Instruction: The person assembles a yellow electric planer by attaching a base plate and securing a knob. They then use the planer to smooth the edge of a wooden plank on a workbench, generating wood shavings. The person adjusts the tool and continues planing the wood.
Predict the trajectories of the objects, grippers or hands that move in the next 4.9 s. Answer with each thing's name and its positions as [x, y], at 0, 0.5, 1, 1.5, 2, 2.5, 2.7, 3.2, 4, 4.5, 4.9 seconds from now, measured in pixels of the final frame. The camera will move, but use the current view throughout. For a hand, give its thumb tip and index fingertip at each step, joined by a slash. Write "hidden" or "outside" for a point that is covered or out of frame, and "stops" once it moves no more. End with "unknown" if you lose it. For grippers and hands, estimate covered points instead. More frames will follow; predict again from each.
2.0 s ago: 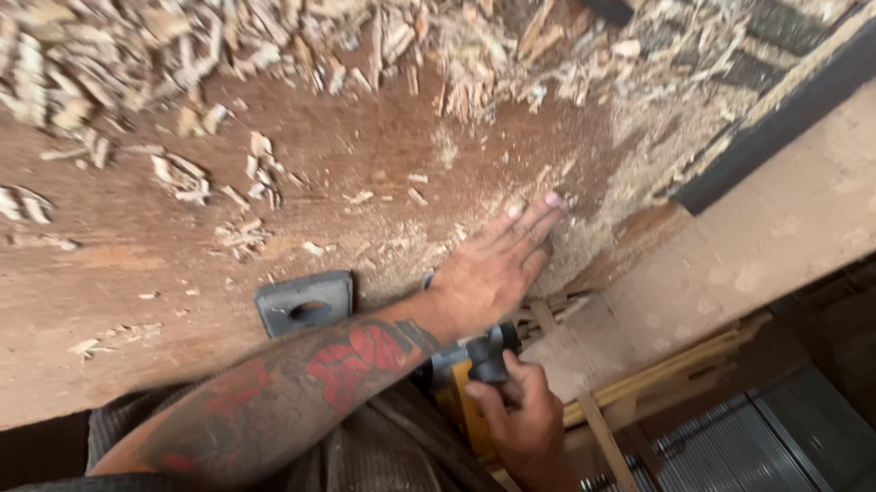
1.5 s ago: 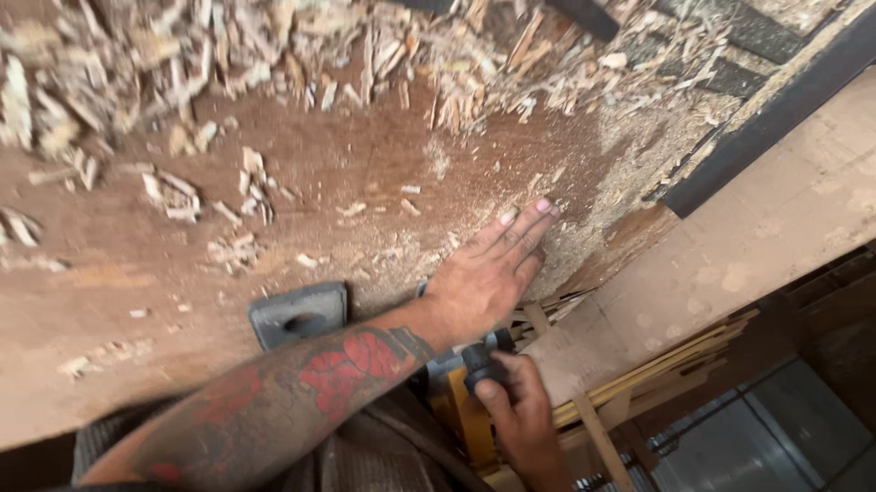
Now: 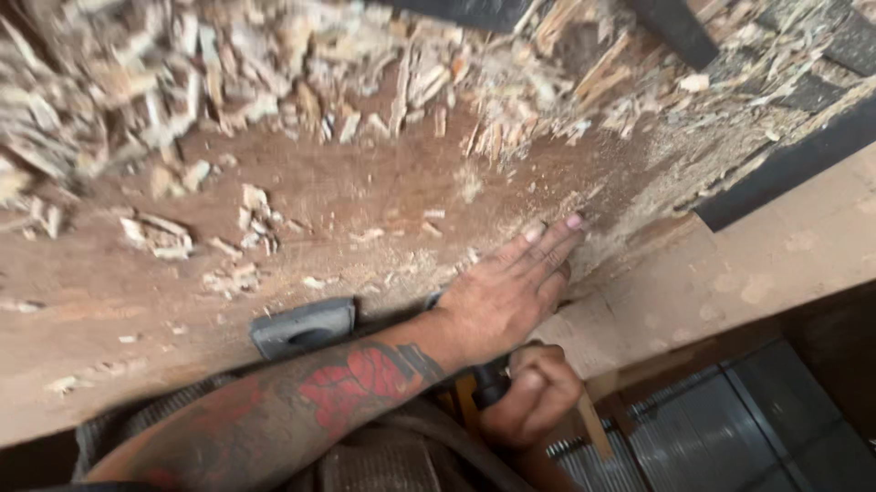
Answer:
yellow electric planer: [469, 390] [473, 386] [469, 398] [439, 356] [433, 315] [503, 420] [531, 425] [556, 402] [678, 490] [658, 484] [632, 468]
black depth knob: [489, 385] [491, 381] [484, 382] [475, 319] [472, 271] [564, 403] [584, 420] [605, 398] hidden hidden hidden
metal front base plate: hidden hidden hidden hidden hidden hidden hidden hidden [743, 442] [712, 436] [680, 422]
yellow-taped power cord: hidden hidden hidden hidden hidden [455, 432] [467, 396] [476, 352] [486, 383] [472, 369] [469, 378]
left hand: [541, 296]/[556, 259] [541, 293]/[558, 256] [535, 297]/[548, 262] [521, 250]/[535, 230] [375, 259]/[435, 252] unknown
right hand: [520, 368]/[523, 362] [533, 361]/[548, 340] [568, 358]/[582, 344] [475, 398]/[499, 376] [435, 357]/[478, 328] [504, 445]/[531, 435] [533, 451]/[553, 443] [568, 440]/[587, 432] outside outside outside

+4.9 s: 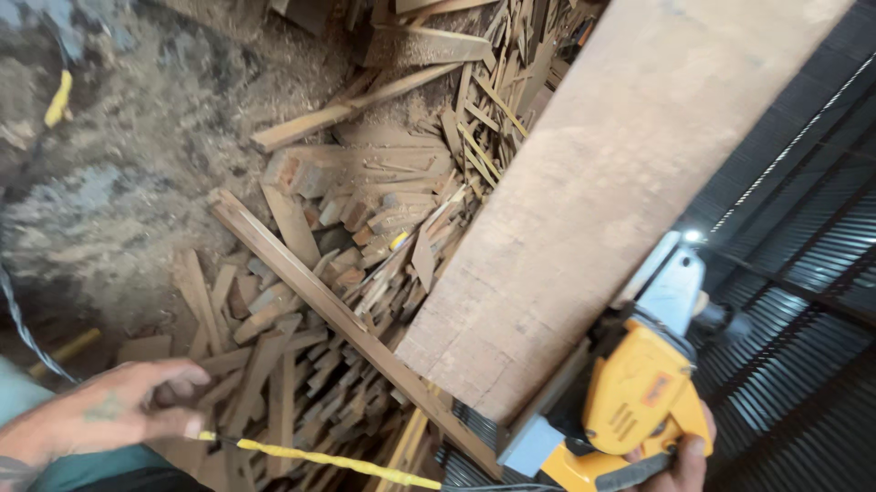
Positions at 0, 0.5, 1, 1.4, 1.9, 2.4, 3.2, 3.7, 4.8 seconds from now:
yellow electric planer: [637, 380] [524, 339] outside outside outside outside [437, 449] [431, 446] [665, 200]
black depth knob: hidden [596, 274] outside outside outside outside [490, 367] [475, 367] hidden
metal front base plate: [649, 268] [558, 326] outside outside outside outside hidden hidden hidden
yellow-taped power cord: [308, 456] [333, 388] outside outside outside outside outside outside [252, 346]
left hand: [203, 424]/[201, 381] [231, 251]/[224, 213] outside outside outside outside [193, 449]/[249, 357] [129, 455]/[141, 411] outside
right hand: [697, 441]/[680, 405] [568, 398]/[583, 359] outside/[388, 460] [334, 481]/[347, 452] [319, 487]/[343, 451] outside [472, 484]/[485, 451] [463, 483]/[480, 455] [716, 209]/[722, 193]

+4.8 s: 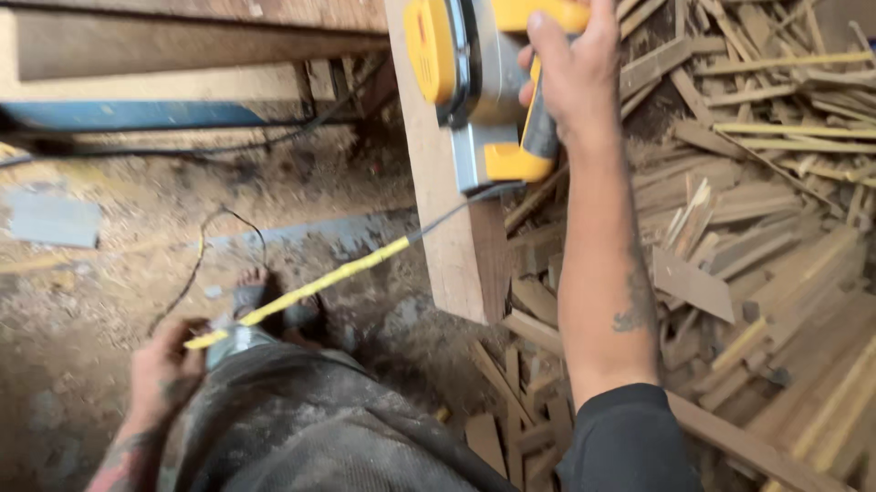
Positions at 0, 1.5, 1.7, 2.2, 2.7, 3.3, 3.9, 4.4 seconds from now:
yellow electric planer: [486, 68] [497, 133] [514, 333] [512, 296] [480, 12] outside outside outside
black depth knob: hidden [521, 5] [545, 231] [544, 196] outside outside outside hidden
yellow-taped power cord: [308, 290] [306, 324] [305, 397] [311, 387] [315, 254] [274, 227] outside hidden
left hand: [208, 331]/[208, 318] [198, 347]/[192, 335] [213, 355]/[204, 340] [229, 360]/[217, 342] [235, 316]/[225, 298] [175, 246]/[178, 249] outside outside
right hand: [541, 23]/[557, 2] [547, 109]/[565, 75] [564, 347]/[579, 318] [568, 311]/[585, 281] outside outside outside outside

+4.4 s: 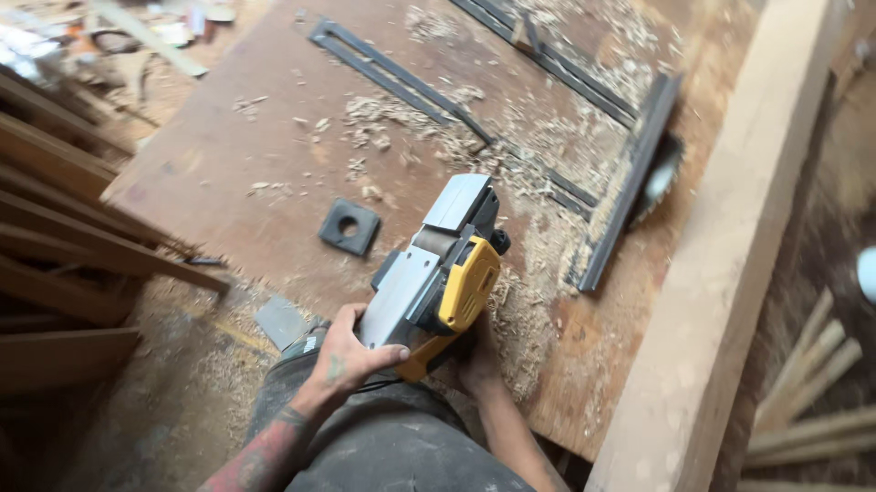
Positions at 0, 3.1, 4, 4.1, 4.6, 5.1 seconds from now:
yellow electric planer: [438, 280] [450, 288] [429, 272] [426, 271] [409, 280] [417, 285]
metal front base plate: [457, 201] [526, 292] [500, 262] [491, 239] [470, 225] [474, 234]
left hand: [405, 353]/[369, 310] [385, 315]/[404, 241] [363, 300]/[358, 223] [368, 297]/[349, 235] [357, 317]/[337, 257] [359, 303]/[358, 231]
right hand: [485, 305]/[458, 294] outside [509, 283]/[514, 251] [525, 253]/[523, 233] [468, 275]/[479, 251] [510, 250]/[494, 245]

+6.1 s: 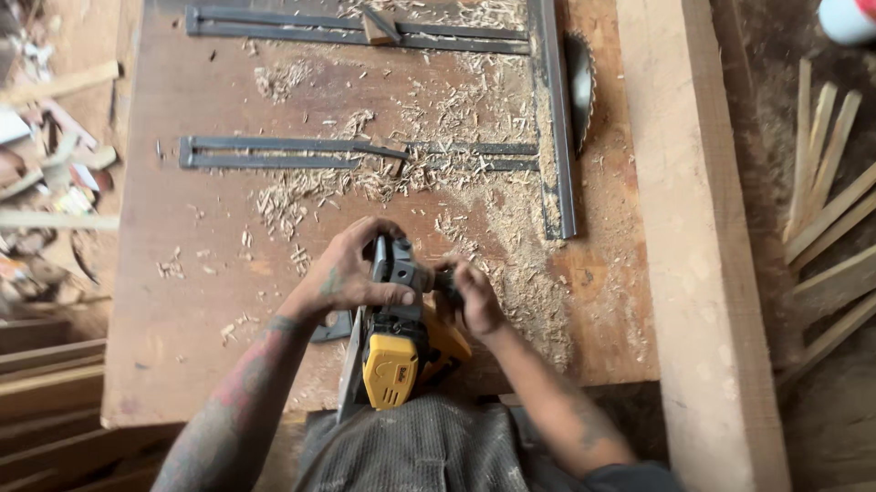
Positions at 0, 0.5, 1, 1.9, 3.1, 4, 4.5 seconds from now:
yellow electric planer: [393, 339] [388, 335] [388, 332] [382, 321] [344, 330] [388, 325] [384, 326]
black depth knob: [446, 282] [418, 291] [441, 271] [397, 231] stops
metal front base plate: [379, 260] [350, 267] [339, 261] [358, 259] [391, 243] [292, 239] [298, 203]
left hand: [411, 301]/[398, 235] [379, 308]/[367, 242] [374, 298]/[360, 239] [386, 302]/[377, 231] [414, 277]/[388, 199] [300, 226]/[271, 190] [293, 173]/[255, 145]
right hand: [465, 257]/[433, 275] [425, 269]/[424, 297] [424, 275]/[427, 268] [420, 238]/[412, 223] [464, 288]/[451, 273] [452, 277]/[449, 273] [486, 209]/[505, 192]

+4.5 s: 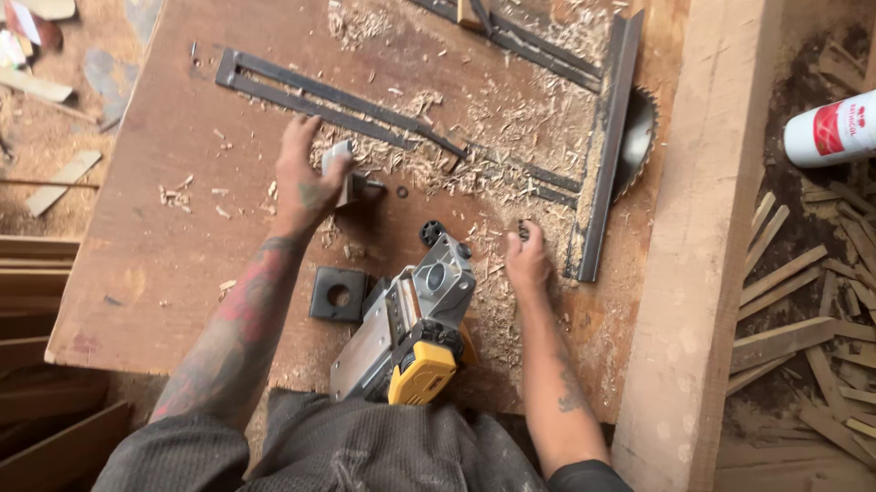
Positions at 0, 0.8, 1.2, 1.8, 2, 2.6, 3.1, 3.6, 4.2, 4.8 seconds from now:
yellow electric planer: [408, 335] [408, 335] [411, 320] [463, 323] [486, 346] [470, 390] [447, 374] [452, 377] [435, 382] [438, 372]
black coil spring: [523, 231] [427, 192] stops
left hand: [350, 142]/[319, 99] [347, 335]/[341, 300] [369, 399]/[356, 310] [403, 377]/[366, 305] [405, 390]/[396, 317] [376, 427]/[375, 384] [378, 424]/[370, 368] [372, 423]/[359, 359] [356, 419]/[342, 357] [357, 410]/[346, 345]
right hand: [509, 231]/[529, 219] [446, 182]/[462, 159] [445, 339]/[450, 301] [505, 359]/[506, 349] [502, 354]/[502, 346] [526, 363]/[500, 330] [513, 321]/[502, 299] [531, 326]/[496, 320] [518, 338]/[479, 298] [526, 334]/[487, 298]

